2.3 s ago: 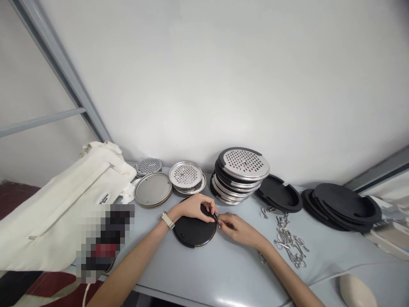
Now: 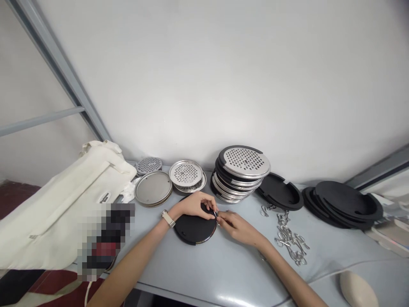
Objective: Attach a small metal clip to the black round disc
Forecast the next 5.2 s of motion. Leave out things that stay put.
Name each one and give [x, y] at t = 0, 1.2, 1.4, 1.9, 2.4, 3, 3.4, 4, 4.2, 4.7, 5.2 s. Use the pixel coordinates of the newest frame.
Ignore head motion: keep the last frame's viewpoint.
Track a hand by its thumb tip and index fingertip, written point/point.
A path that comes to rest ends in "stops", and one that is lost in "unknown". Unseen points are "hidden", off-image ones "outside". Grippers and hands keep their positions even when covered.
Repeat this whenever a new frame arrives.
right hand: [218, 217]/[224, 228] [223, 227]/[230, 230] [224, 228]/[231, 230] [221, 224]/[225, 234] [218, 221]/[226, 233] [218, 218]/[224, 231] [218, 216]/[222, 228] [218, 219]/[224, 229] stops

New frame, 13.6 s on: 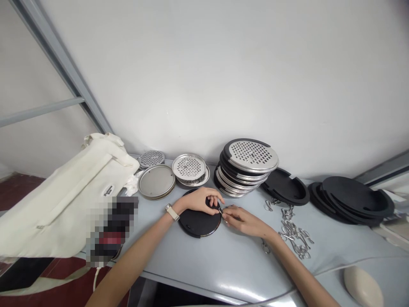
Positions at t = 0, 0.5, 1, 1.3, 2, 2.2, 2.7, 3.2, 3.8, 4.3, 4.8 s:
right hand: [223, 214]/[231, 226] [221, 209]/[227, 221] stops

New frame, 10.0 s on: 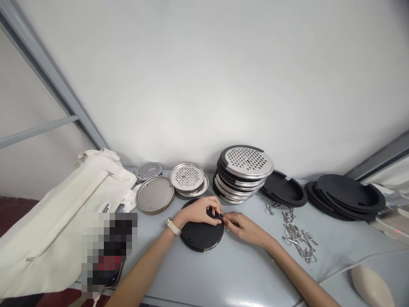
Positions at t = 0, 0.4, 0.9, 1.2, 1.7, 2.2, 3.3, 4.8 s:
left hand: [220, 225]/[221, 218] [220, 225]/[220, 219] [220, 226]/[221, 221] [219, 223]/[222, 220] [219, 223]/[220, 214] [219, 224]/[220, 216] [219, 223]/[222, 218] [220, 212]/[222, 213]

